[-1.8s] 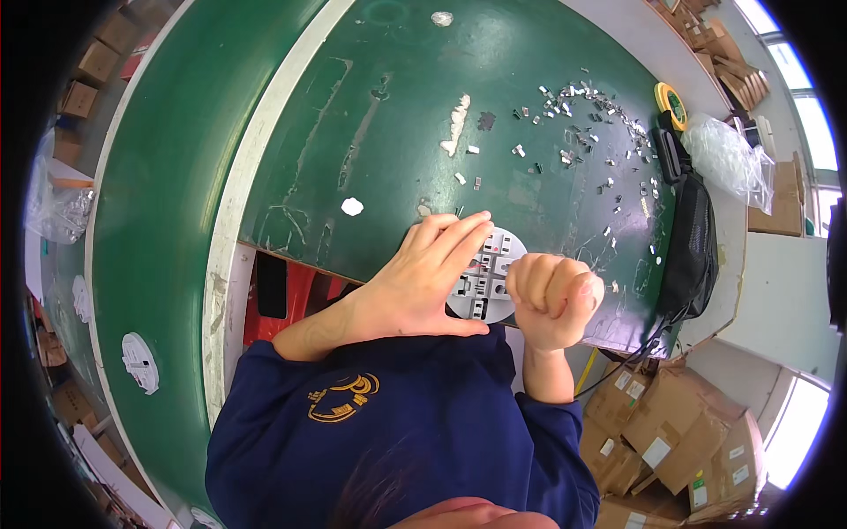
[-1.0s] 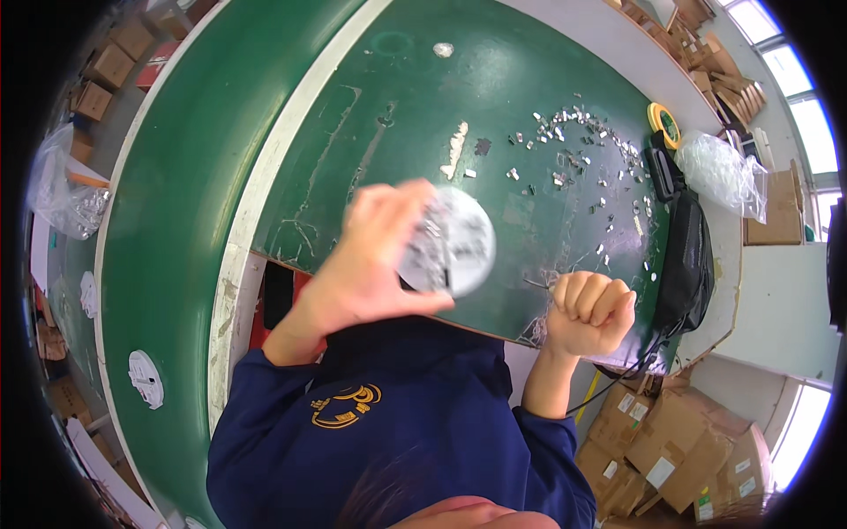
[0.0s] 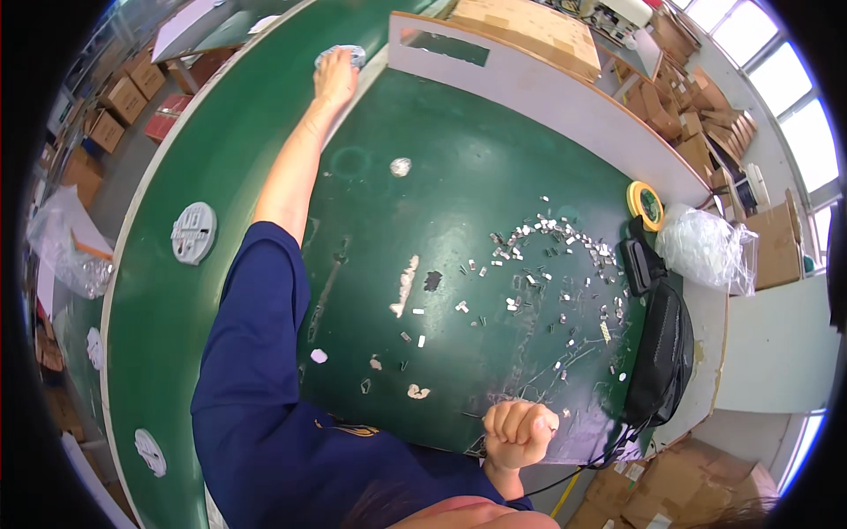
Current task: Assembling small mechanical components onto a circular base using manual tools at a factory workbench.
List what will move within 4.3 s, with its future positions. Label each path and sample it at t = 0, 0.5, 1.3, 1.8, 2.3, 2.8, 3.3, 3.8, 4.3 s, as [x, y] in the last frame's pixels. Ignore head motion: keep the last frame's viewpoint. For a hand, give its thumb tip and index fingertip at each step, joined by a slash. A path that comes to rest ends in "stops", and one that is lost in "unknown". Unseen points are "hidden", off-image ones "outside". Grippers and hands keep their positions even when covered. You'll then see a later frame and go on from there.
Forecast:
round grey plastic base: [340, 58] [371, 46] [442, 409] [454, 406] [448, 417] [448, 417] [448, 418] [446, 420] [442, 423]
small screwdriver: [491, 357] [496, 331] [489, 302] [536, 340] [514, 426] [505, 421] [503, 426] [490, 430] [458, 441]
small metal clip: hidden hidden [466, 296] [482, 338] [464, 412] [461, 409] [458, 414] [451, 413] hidden
left hand: [358, 71]/[351, 54] [365, 71]/[362, 59] [395, 424]/[408, 420] [437, 429]/[458, 376] [438, 421]/[445, 415] [436, 423]/[440, 416] [439, 420]/[447, 416] [436, 419]/[441, 413] [433, 416]/[436, 410]
right hand: [538, 416]/[522, 441] [479, 321]/[483, 312] [474, 297]/[482, 287] [483, 340]/[485, 333] [472, 418]/[470, 410] [474, 414]/[472, 407] [467, 420]/[466, 413] [461, 419]/[462, 412] [455, 421]/[449, 414]

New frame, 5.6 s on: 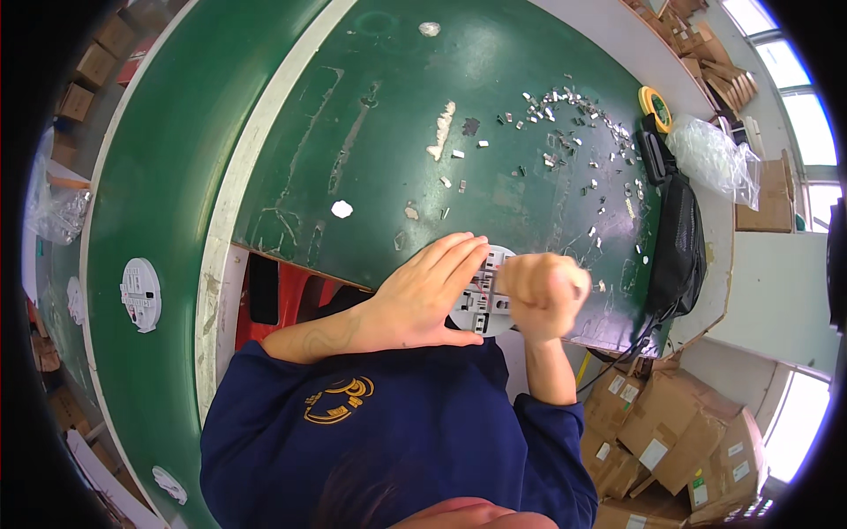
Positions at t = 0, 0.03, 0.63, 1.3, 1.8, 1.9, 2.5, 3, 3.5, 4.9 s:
small screwdriver: hidden hidden [538, 222] [555, 312] [544, 315] [543, 314] [529, 299] [516, 298] [503, 297] [546, 320]
small metal clip: hidden hidden [488, 217] [501, 285] [495, 286] [493, 286] [484, 277] [479, 276] [476, 276] hidden
left hand: [479, 336]/[488, 246] [479, 335]/[488, 246] [480, 332]/[484, 245] [478, 291]/[481, 282] [479, 290]/[481, 282] [478, 290]/[481, 281] [470, 286]/[472, 279] [464, 283]/[468, 274] [464, 283]/[466, 275] [470, 315]/[492, 263]
right hand: [542, 259]/[537, 299] [546, 253]/[539, 292] [499, 230]/[489, 213] [507, 295]/[511, 282] [503, 294]/[508, 286] [502, 295]/[507, 287] [498, 286]/[496, 278] unknown

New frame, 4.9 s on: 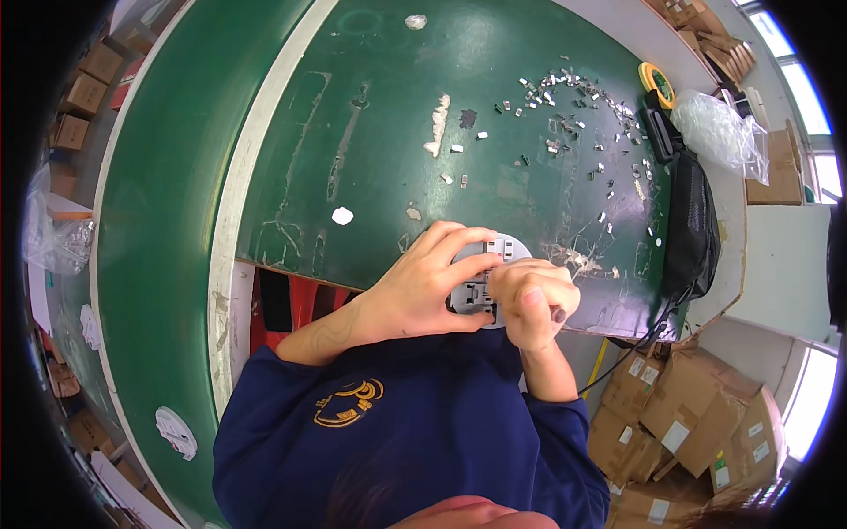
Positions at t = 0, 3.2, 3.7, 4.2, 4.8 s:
round grey plastic base: [487, 282] [111, 405] stops
small screwdriver: [557, 315] hidden hidden hidden [601, 268]
right hand: [535, 283]/[527, 313] outside outside [610, 355]/[586, 360] [630, 244]/[625, 240]

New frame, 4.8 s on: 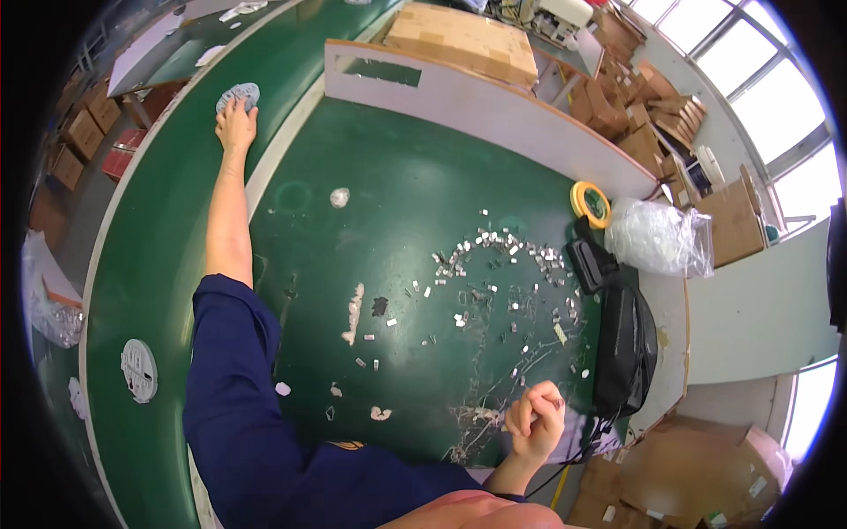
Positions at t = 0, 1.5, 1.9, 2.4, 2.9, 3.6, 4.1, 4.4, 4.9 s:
round grey plastic base: [238, 101] [424, 407] [424, 412] [426, 414] stops
small screwdriver: [510, 421] [483, 422] [482, 423] [471, 426] [469, 425] [452, 434] [424, 442] [446, 425] [481, 430]
left hand: [251, 113]/[240, 99] [412, 434]/[422, 418] [416, 427]/[422, 420] [417, 427]/[421, 420] [417, 432]/[419, 425] [407, 424]/[411, 416] [404, 423]/[409, 416] [405, 430]/[408, 411] [422, 461]/[416, 396]
right hand: [541, 395]/[533, 394] [441, 417]/[437, 407] [444, 421]/[442, 416] [440, 422]/[439, 417] [438, 422]/[437, 418] [431, 420]/[431, 421] [432, 432]/[427, 423] [428, 413]/[444, 427] [465, 411]/[459, 439]

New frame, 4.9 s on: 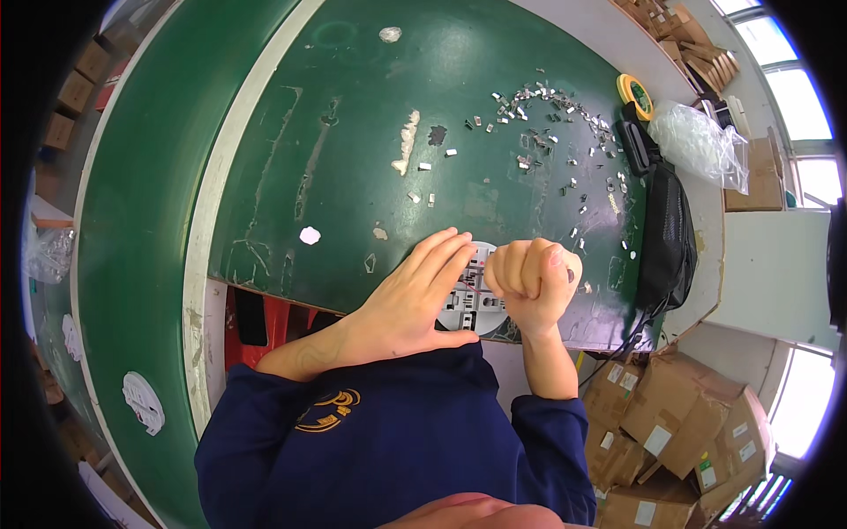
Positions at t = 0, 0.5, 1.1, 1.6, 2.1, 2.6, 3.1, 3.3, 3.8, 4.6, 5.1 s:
round grey plastic base: [471, 290] [471, 290] [471, 289] [471, 285] [473, 284] [472, 284] [467, 284] [466, 284] [464, 286] [466, 288] [454, 294]
small screwdriver: [569, 275] [551, 276] [480, 202] [539, 305] [527, 320] [513, 321] [496, 308] [479, 294] [490, 291] [564, 307] [520, 286]
small metal clip: hidden hidden [445, 197] [490, 271] [485, 285] [478, 286] [467, 279] hidden hidden hidden hidden
left hand: [471, 336]/[474, 245] [470, 334]/[472, 243] [472, 332]/[469, 246] [465, 299]/[470, 282] [467, 288]/[470, 279] [464, 291]/[468, 282] [453, 286]/[453, 279] [453, 283]/[453, 276] [452, 284]/[448, 275] [465, 332]/[472, 237] [447, 329]/[458, 239]
right hand: [558, 243]/[534, 293] [531, 238]/[520, 288] [457, 202]/[451, 191] [497, 286]/[497, 272] [491, 293]/[498, 285] [493, 293]/[490, 285] [483, 289]/[478, 281] [484, 288]/[473, 277] [475, 284]/[473, 276] [551, 275]/[524, 314] [599, 279]/[564, 313]

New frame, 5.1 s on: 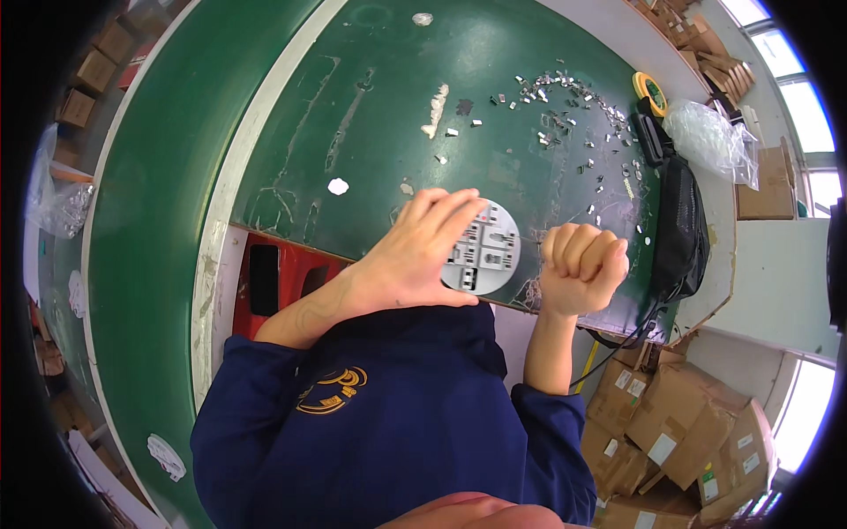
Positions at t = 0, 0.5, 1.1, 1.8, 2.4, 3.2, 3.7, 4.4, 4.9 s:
round grey plastic base: [476, 247] [186, 147] [162, 160] stops
round grey plastic base: hidden hidden outside outside outside [539, 183] [528, 238] [519, 237] [507, 231]
small screwdriver: [540, 245] [544, 255] [545, 265] [547, 275] [587, 199] [598, 184] [591, 246] [563, 257] [555, 257]
small metal clip: hidden hidden hidden hidden hidden [576, 155] [533, 228] [509, 249] [504, 245]
left hand: [464, 296]/[481, 202] [227, 138]/[168, 141] [336, 36]/[308, 21] outside outside [438, 241]/[461, 239] [482, 266]/[518, 215] [489, 254]/[500, 244] [487, 254]/[496, 240]
right hand: [616, 237]/[582, 275] [598, 223]/[577, 264] [597, 227]/[583, 269] [603, 237]/[591, 265] [560, 186]/[558, 181] [571, 167]/[573, 153] [538, 230]/[541, 223] [517, 252]/[516, 243] [514, 249]/[513, 242]

